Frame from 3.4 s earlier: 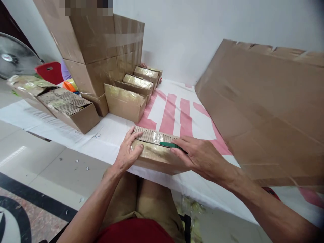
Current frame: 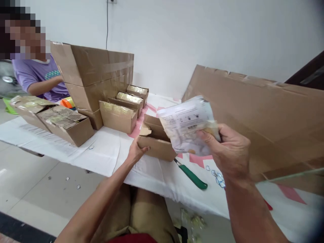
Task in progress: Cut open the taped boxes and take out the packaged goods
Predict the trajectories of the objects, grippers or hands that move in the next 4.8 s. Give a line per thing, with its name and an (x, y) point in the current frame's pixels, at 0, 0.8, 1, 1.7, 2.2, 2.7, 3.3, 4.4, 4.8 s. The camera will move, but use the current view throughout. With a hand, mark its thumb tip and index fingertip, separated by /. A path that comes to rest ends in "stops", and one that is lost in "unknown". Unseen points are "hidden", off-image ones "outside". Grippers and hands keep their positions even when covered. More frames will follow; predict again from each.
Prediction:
small cardboard box with taped flaps: (157, 140) (164, 135) stops
white Super Meal pouch: (188, 126) (129, 144) (129, 156) (138, 122) (149, 113) (154, 92) (114, 138) (115, 124) (120, 121)
left hand: (149, 147)/(143, 138) (134, 158)/(129, 144) (119, 167)/(129, 149) (113, 132)/(114, 125) (127, 115)/(127, 117) (142, 90)/(136, 98) (101, 143)/(100, 141) (122, 133)/(115, 121) (127, 128)/(120, 117)
right hand: (198, 130)/(202, 136) (149, 165)/(144, 151) (147, 162)/(151, 142) (150, 137)/(151, 129) (165, 118)/(167, 127) (166, 90)/(164, 103) (124, 149)/(125, 142) (128, 139)/(129, 133) (129, 141)/(128, 136)

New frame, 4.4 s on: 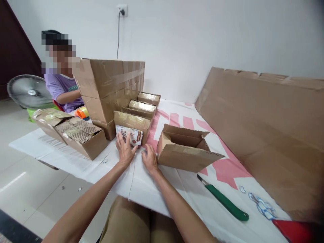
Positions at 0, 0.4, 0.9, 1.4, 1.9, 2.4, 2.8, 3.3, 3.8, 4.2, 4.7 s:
small cardboard box with taped flaps: (186, 149) (186, 149) (186, 149) (186, 149) (186, 149) (177, 159) (156, 150) (132, 126) stops
white Super Meal pouch: (129, 136) (133, 132) (139, 123) (142, 120) (142, 121) (142, 121) (142, 121) hidden hidden hidden hidden
small cardboard box with corrugated top: (82, 138) (82, 138) (82, 138) (82, 138) (82, 138) (82, 138) (82, 138) (82, 138) (82, 138) (88, 139) (162, 172)
left hand: (136, 146)/(129, 133) (141, 139)/(134, 128) (146, 129)/(140, 119) (147, 127)/(142, 116) (152, 152)/(148, 139) (165, 166)/(156, 151) (137, 163)/(136, 156) (138, 146)/(134, 136) (77, 147)/(66, 142) (80, 150)/(76, 144) (137, 172)/(139, 164)
right hand: (143, 152)/(143, 145) (144, 154)/(142, 148) (145, 156)/(142, 150) (145, 155)/(142, 150) (162, 195)/(158, 198) (198, 169)/(197, 156) (173, 158)/(173, 146) (145, 142)/(150, 129) (108, 151)/(111, 132) (96, 149)/(101, 128) (185, 192)/(184, 159)

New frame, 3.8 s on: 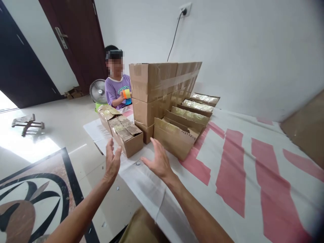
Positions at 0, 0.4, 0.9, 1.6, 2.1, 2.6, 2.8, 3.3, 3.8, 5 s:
green utility knife: hidden hidden hidden outside (239, 235) outside outside hidden hidden hidden
small cardboard box with corrugated top: (127, 136) (127, 139) (213, 225) (229, 236) (223, 232) (228, 236) (229, 238) outside (219, 232) outside
left hand: (118, 145)/(111, 137) (120, 149)/(118, 141) (172, 202)/(176, 191) (195, 203)/(198, 191) (192, 204)/(199, 191) (194, 205)/(198, 189) (195, 209)/(191, 184) (190, 215)/(187, 195) (191, 212)/(181, 186) (203, 225)/(198, 212)
right hand: (142, 157)/(148, 138) (132, 151)/(140, 131) outside/(265, 226) outside outside unknown

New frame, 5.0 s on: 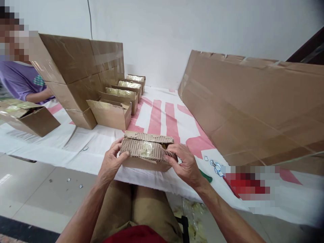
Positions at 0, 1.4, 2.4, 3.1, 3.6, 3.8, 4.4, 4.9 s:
green utility knife: (206, 176) (189, 163) (170, 144) (192, 166) (190, 156) stops
left hand: (129, 150)/(129, 147) (140, 141)/(138, 139) (138, 142)/(137, 147) (136, 143)/(136, 146) (144, 141)/(142, 140) (143, 142)/(142, 141) (142, 143)/(142, 140) (146, 145)/(144, 144)
right hand: (166, 153)/(166, 152) (199, 173)/(194, 165) (176, 148)/(173, 146) (200, 168)/(197, 172) (157, 138)/(152, 134) (157, 140)/(154, 138) (157, 136)/(152, 133) (150, 138)/(144, 139)

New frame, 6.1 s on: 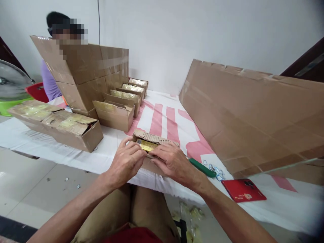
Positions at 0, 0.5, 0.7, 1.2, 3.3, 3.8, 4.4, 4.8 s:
small cardboard box with taped flaps: (114, 115) (114, 115) (114, 115) (114, 115) (126, 101) (125, 97) stops
yellow snack carton: (148, 145) (148, 145) (148, 145) (148, 145) hidden (191, 128) (176, 94) (142, 90)
left hand: (143, 154)/(147, 157) (140, 164)/(144, 165) (138, 166)/(144, 166) (137, 168)/(144, 168) (136, 110)/(128, 103) (156, 127)/(156, 118) (146, 101)/(145, 89) (125, 96)/(125, 89)
right hand: (152, 157)/(150, 157) (164, 150)/(160, 147) (159, 175)/(157, 167) (162, 150)/(160, 142) unknown

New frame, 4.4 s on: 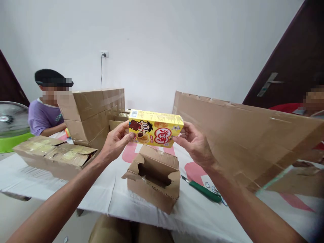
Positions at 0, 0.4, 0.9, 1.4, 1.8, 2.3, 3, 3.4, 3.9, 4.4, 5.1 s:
green utility knife: (204, 190) (204, 190) (204, 190) (204, 190) (204, 190) (204, 190) (204, 190) (204, 190) (204, 190) (194, 187) (198, 179)
small cardboard box with corrugated top: (153, 178) (153, 178) (153, 178) (153, 178) (153, 178) (145, 164) (114, 139) stops
yellow snack carton: (155, 129) (135, 123) (122, 139) (121, 135) (121, 136) (121, 136) hidden hidden hidden hidden hidden
small cardboard box with yellowish tape: (72, 161) (72, 161) (72, 161) (72, 161) (72, 161) (72, 161) (72, 161) (76, 157) (114, 177) (144, 183) (148, 184)
left hand: (137, 133)/(136, 123) (121, 128)/(121, 121) (116, 140)/(113, 140) (123, 146)/(120, 137) (125, 188)/(125, 166) (129, 171)/(126, 170) (121, 161)/(117, 150) (82, 170)/(83, 166) (83, 177)/(79, 169) (129, 181)/(129, 174) (129, 177)/(132, 170)
right hand: (172, 136)/(174, 122) (148, 129)/(150, 119) (128, 139)/(130, 138) (139, 134)/(138, 134) (188, 163)/(181, 156) (158, 182)/(165, 158) (127, 149)/(134, 141) (85, 168)/(91, 145) (131, 183)/(124, 159) (188, 186)/(184, 179) (196, 183)/(191, 174)

